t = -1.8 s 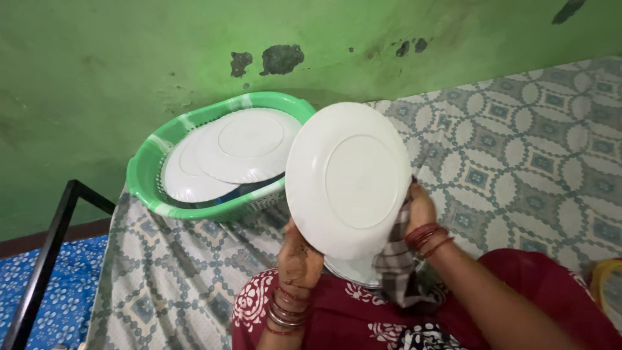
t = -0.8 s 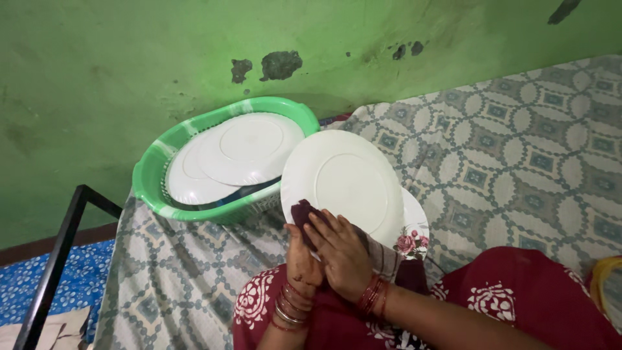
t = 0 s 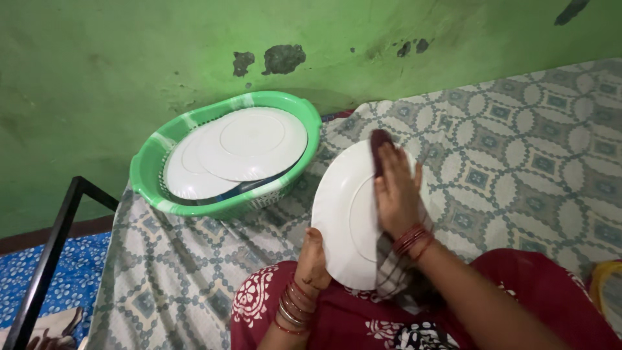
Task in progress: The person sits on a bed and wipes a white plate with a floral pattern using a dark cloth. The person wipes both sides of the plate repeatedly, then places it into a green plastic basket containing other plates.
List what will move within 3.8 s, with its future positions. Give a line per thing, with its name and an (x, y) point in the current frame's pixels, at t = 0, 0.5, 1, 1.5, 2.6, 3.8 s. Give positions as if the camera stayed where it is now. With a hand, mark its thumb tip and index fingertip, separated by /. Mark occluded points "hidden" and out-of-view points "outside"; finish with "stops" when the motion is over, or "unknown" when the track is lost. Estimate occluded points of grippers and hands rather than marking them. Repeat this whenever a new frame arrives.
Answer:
white plate with pink roses: (362, 215) (367, 216) (316, 185) (369, 218) (372, 223) (340, 196)
dark maroon checked cloth: (402, 228) (381, 227) (364, 241) (424, 221) (387, 228) (368, 251)
left hand: (304, 228)/(338, 216) (304, 226)/(338, 210) (253, 225)/(282, 200) (305, 219)/(336, 210) (305, 223)/(337, 210) (267, 224)/(308, 208)
right hand: (379, 177)/(383, 148) (338, 213)/(332, 187) (342, 224)/(340, 198) (389, 188)/(387, 157) (338, 219)/(325, 196) (318, 275)/(305, 246)

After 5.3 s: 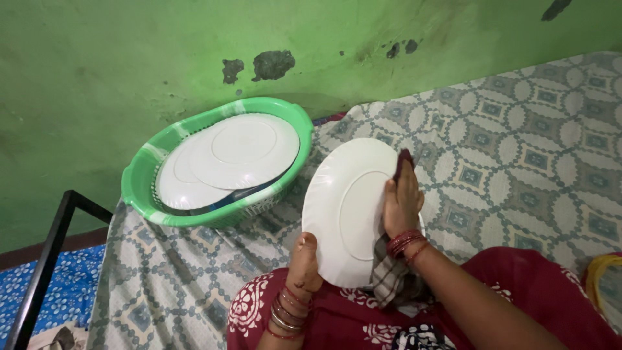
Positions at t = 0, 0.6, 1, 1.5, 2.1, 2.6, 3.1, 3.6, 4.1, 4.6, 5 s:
white plate with pink roses: (355, 213) (330, 197) (322, 195) (369, 227) (361, 228) (335, 193) (373, 194) (364, 221) (338, 210) (367, 223) (364, 226)
dark maroon checked cloth: (398, 243) (357, 246) (389, 246) (392, 200) (413, 248) (372, 271) (397, 248) (441, 202) (403, 226) (371, 224) (416, 216)
left hand: (303, 233)/(330, 222) (261, 229)/(295, 208) (244, 232)/(279, 205) (295, 226)/(331, 220) (301, 234)/(330, 229) (273, 233)/(306, 213) (292, 218)/(328, 213) (297, 226)/(319, 215) (275, 225)/(300, 205) (291, 229)/(324, 216) (300, 232)/(339, 220)
right hand: (389, 180)/(405, 161) (307, 257)/(299, 228) (382, 193)/(387, 164) (346, 207)/(331, 185) (412, 165)/(405, 169) (389, 214)/(372, 219) (450, 179)/(430, 167) (466, 158)/(451, 170) (351, 214)/(352, 185) (313, 230)/(309, 194) (381, 173)/(400, 146)

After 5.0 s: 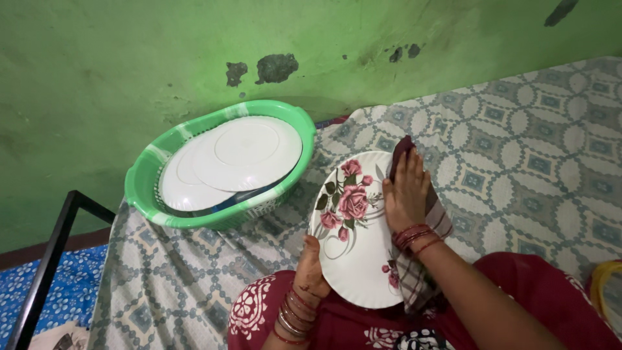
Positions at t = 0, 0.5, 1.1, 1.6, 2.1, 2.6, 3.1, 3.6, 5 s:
white plate with pink roses: (367, 229) (352, 213) (332, 200) (315, 205) (373, 229) (375, 232) (377, 234) (381, 242) (328, 200)
dark maroon checked cloth: (420, 221) (363, 257) (369, 262) (380, 243) (390, 225) (394, 226) (398, 224) (415, 216) (367, 268)
left hand: (304, 235)/(342, 224) (277, 232)/(308, 219) (266, 233)/(300, 217) (250, 233)/(289, 210) (308, 233)/(335, 219) (306, 232)/(335, 219) (311, 236)/(341, 222) (319, 236)/(341, 224) (270, 231)/(300, 219)
right hand: (385, 177)/(404, 150) (308, 288)/(301, 244) (324, 277)/(307, 261) (350, 285)/(329, 253) (339, 214)/(342, 179) (343, 209)/(345, 173) (347, 207)/(352, 174) (369, 196)/(374, 162) (320, 279)/(302, 261)

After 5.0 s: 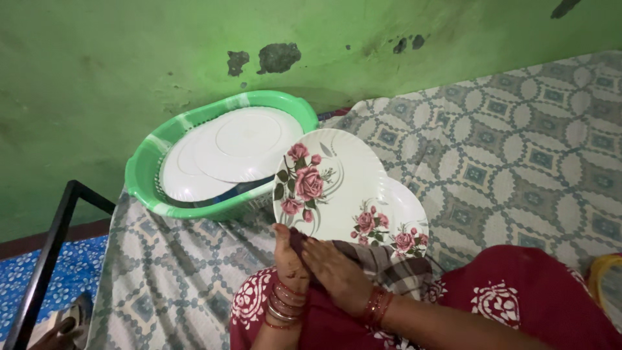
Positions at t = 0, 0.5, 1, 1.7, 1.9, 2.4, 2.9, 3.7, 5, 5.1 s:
white plate with pink roses: (331, 192) (324, 201) (326, 201) (346, 209) (370, 225) (367, 221) (348, 216) (358, 225) (373, 228) (373, 226)
dark maroon checked cloth: (369, 261) (372, 250) (388, 254) (400, 237) (410, 216) (417, 218) (374, 244) (370, 225) (397, 208) (402, 207)
left hand: (273, 222)/(303, 212) (265, 220)/(298, 203) (268, 224)/(297, 200) (286, 225)/(311, 207) (310, 227)/(333, 211) (311, 229)/(336, 209) (281, 220)/(318, 213) (295, 224)/(324, 213) (320, 227)/(332, 210) (322, 225)/(330, 209)
right hand: (322, 271)/(305, 252) (333, 269)/(318, 256) (367, 218)/(365, 192) (371, 202)/(391, 178) (361, 204)/(373, 173) (382, 183)/(405, 157) (332, 296)/(313, 268) (326, 268)/(305, 234) (351, 201)/(359, 168) (364, 195)/(366, 163)

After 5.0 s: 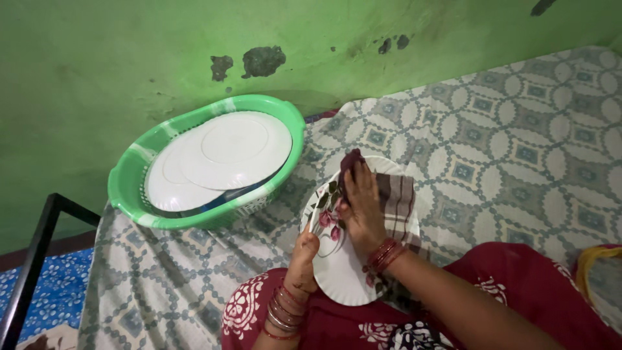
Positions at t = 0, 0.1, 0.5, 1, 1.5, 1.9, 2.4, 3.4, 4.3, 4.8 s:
white plate with pink roses: (364, 230) (365, 228) (362, 226) (353, 225) (359, 231) (348, 224) (360, 233) (345, 225) (338, 223) (347, 230)
dark maroon checked cloth: (388, 210) (392, 209) (395, 215) (365, 227) (386, 212) (368, 232) (396, 218) (394, 226) (393, 230) (400, 224)
left hand: (311, 232)/(324, 213) (313, 230)/(322, 212) (306, 237)/(321, 212) (290, 237)/(313, 216) (299, 236)/(319, 213) (280, 232)/(314, 222) (301, 235)/(320, 211) (286, 237)/(311, 212) (278, 231)/(303, 210) (287, 236)/(315, 215)
right hand: (341, 204)/(349, 171) (354, 197)/(355, 165) (355, 197)/(364, 169) (317, 256)/(297, 234) (338, 212)/(336, 186) (314, 258)/(297, 253) (356, 203)/(348, 180) (367, 208)/(368, 182) (359, 215)/(360, 187) (368, 202)/(363, 173)

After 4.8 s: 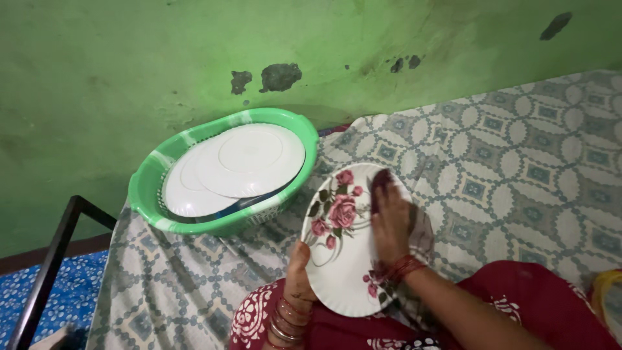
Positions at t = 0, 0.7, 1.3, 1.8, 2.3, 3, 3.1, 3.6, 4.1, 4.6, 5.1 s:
white plate with pink roses: (358, 240) (378, 254) (381, 257) (381, 259) (354, 233) (331, 224) (329, 223) (332, 223) (360, 237) (363, 232) (370, 243)
dark maroon checked cloth: (409, 236) (383, 226) (423, 251) (424, 251) (428, 227) (360, 256) (358, 252) (375, 251) (410, 225) (369, 246) (380, 231)
left hand: (300, 243)/(326, 224) (324, 247)/(336, 227) (332, 248)/(346, 230) (338, 250)/(346, 232) (303, 235)/(321, 218) (275, 235)/(302, 219) (273, 237)/(302, 218) (278, 239)/(302, 218) (302, 243)/(328, 222) (297, 240)/(321, 229) (314, 246)/(337, 225)
right hand: (378, 214)/(373, 185) (329, 236)/(322, 222) (391, 186)/(380, 184) (393, 186)/(389, 187) (443, 166)/(446, 155) (325, 298)/(304, 264) (327, 294)/(303, 265) (332, 280)/(320, 244) (374, 212)/(378, 182) (320, 285)/(300, 252) (342, 245)/(339, 209)

